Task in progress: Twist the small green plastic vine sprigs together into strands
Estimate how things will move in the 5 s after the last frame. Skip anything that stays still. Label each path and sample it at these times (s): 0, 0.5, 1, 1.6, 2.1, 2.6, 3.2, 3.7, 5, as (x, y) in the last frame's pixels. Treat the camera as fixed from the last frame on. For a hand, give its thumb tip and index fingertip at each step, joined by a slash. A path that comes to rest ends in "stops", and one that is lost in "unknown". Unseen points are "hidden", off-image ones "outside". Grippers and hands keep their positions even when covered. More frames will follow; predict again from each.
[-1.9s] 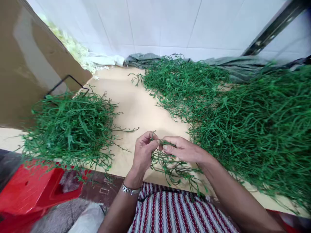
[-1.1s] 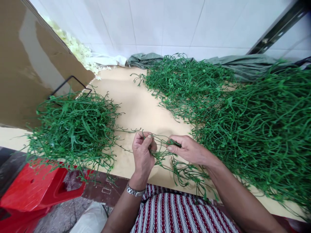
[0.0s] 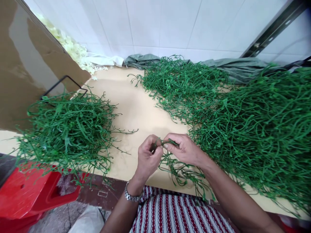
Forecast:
long branching green plastic vine sprig: (171, 164) (171, 168) (170, 163) (170, 172) (170, 164) (173, 164) (171, 163) (169, 160) (170, 162)
bunch of small green plastic sprigs: (173, 142) (173, 150) (173, 142) (173, 152) (182, 140) (175, 144) (184, 134) (171, 143) (170, 144)
left hand: (161, 149)/(160, 149) (164, 156)/(160, 155) (169, 147)/(161, 147) (168, 162)/(160, 163) (163, 144)/(163, 145) (169, 145)/(169, 145) (153, 134)/(160, 132) (160, 139)/(159, 134) (155, 130)/(153, 135)
right hand: (164, 145)/(166, 148) (167, 154)/(172, 158) (165, 143)/(169, 148) (170, 157)/(172, 162) (175, 141)/(174, 147) (167, 147)/(167, 152) (178, 133)/(177, 136) (167, 143)/(162, 143) (161, 146)/(161, 151)

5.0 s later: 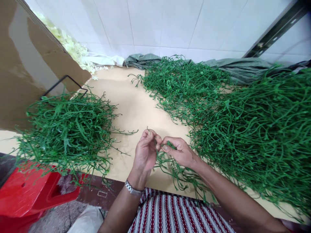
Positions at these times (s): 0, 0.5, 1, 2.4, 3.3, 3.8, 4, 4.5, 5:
bunch of small green plastic sprigs: (170, 146) (194, 129) (173, 142) (176, 145) (175, 158) (180, 145) (181, 139) (173, 142) (173, 144)
left hand: (155, 132)/(153, 136) (152, 129)/(149, 134) (157, 132)/(158, 132) (165, 146)/(163, 149) (165, 159)/(155, 159) (163, 152)/(159, 156) (161, 145)/(162, 148) (163, 142)/(161, 144) (160, 142)/(161, 143)
right hand: (161, 147)/(161, 153) (185, 127)/(183, 132) (164, 144)/(163, 146) (166, 145)/(164, 146) (170, 159)/(173, 164) (170, 150)/(173, 155) (174, 138)/(175, 144) (165, 146)/(163, 144) (165, 147)/(165, 149)

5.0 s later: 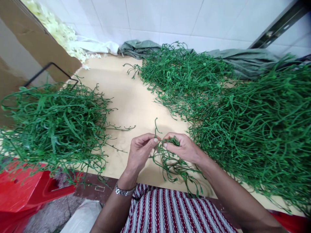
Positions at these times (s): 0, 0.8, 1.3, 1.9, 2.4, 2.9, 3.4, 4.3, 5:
long branching green plastic vine sprig: (169, 162) (168, 163) (171, 169) (166, 169) (168, 159) (168, 164) (168, 163) (165, 164) (167, 162)
bunch of small green plastic sprigs: (173, 141) (174, 146) (175, 150) (187, 146) (179, 139) (166, 144) (167, 143) (161, 147) (168, 143)
left hand: (159, 140)/(160, 141) (162, 139)/(157, 145) (167, 159)/(162, 161) (156, 151)/(153, 155) (159, 141)/(160, 143) (158, 138)/(156, 138) (158, 138)/(157, 138) (155, 131)/(151, 137) (161, 125)/(158, 129)
right hand: (164, 144)/(163, 147) (166, 151)/(167, 154) (169, 159)/(173, 159) (180, 150)/(179, 155) (168, 143)/(165, 138) (156, 151)/(157, 146) (158, 150)/(161, 147) (161, 150)/(159, 152) (168, 146)/(165, 148)

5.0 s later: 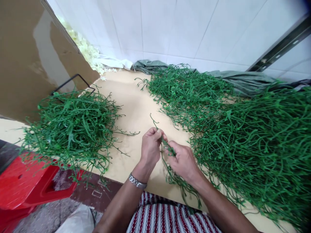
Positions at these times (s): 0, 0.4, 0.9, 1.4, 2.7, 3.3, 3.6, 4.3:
long branching green plastic vine sprig: (168, 167) (172, 170) (170, 170) (168, 171) (160, 151) (159, 150) (153, 150) (163, 151)
bunch of small green plastic sprigs: (170, 149) (175, 151) (175, 146) (174, 150) hidden (178, 153) (175, 162) (176, 152)
left hand: (164, 132)/(162, 135) (165, 134)/(161, 135) (161, 131)/(159, 134) (156, 132)/(154, 138) (143, 128)/(139, 121) (156, 150)/(157, 149) (151, 147)/(152, 149) (161, 154)/(164, 156)
right hand: (169, 152)/(167, 154) (167, 152)/(162, 153) (167, 145)/(167, 153) (164, 150)/(167, 158) unknown

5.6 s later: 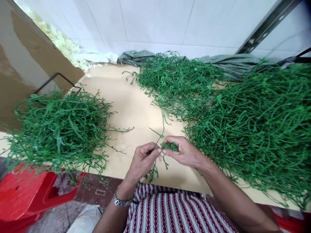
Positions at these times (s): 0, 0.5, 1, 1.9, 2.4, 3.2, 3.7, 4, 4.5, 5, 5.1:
long branching green plastic vine sprig: (156, 145) (156, 145) (154, 148) (152, 141) (152, 137) (157, 144) (148, 146) (148, 143) (156, 142) stops
bunch of small green plastic sprigs: (171, 146) (166, 149) (168, 145) (179, 136) (167, 142) (167, 153) (170, 147) (166, 151) (173, 155) (170, 146) (171, 144)
left hand: (162, 149)/(160, 157) (161, 149)/(155, 157) (161, 153)/(158, 160) (156, 142)/(160, 143) (158, 141)/(157, 143) (162, 150)/(155, 161) (155, 146)/(153, 161) (153, 142)/(147, 158) (162, 141)/(155, 157) (162, 140)/(166, 139) (162, 140)/(166, 139)
right hand: (163, 150)/(164, 150) (165, 150)/(160, 149) (167, 147)/(163, 146) (167, 138)/(167, 141) (155, 148)/(158, 146) (162, 155)/(163, 156) (157, 155)/(159, 158) (156, 152)/(161, 158) (164, 155)/(169, 162) (158, 149)/(155, 141) (159, 149)/(156, 143)

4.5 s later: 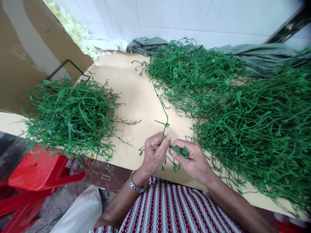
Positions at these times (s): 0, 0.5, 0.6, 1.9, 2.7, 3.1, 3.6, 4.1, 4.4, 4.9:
long branching green plastic vine sprig: (164, 137) (161, 138) (162, 138) (164, 146) (163, 152) (162, 156) (153, 143) (158, 138) (161, 139) (161, 139)
bunch of small green plastic sprigs: (181, 151) (178, 142) (179, 140) (177, 142) (176, 142) (179, 142) (191, 135) (171, 138) (171, 140) (175, 138)
left hand: (171, 137)/(162, 151) (171, 135)/(175, 135) (170, 135)/(174, 135) (167, 139)/(168, 138) (159, 137)/(156, 139) (162, 138)/(157, 142) (153, 127)/(151, 130) (162, 125)/(160, 130) (166, 126)/(166, 126) (161, 137)/(161, 135)
right hand: (172, 150)/(176, 158) (165, 144)/(162, 136) (166, 144)/(163, 138) (169, 144)/(167, 144) (165, 144)/(167, 149) (169, 145)/(174, 152) (179, 134)/(179, 143) (161, 142)/(166, 143) (164, 146)/(167, 146) (167, 142)/(166, 143)

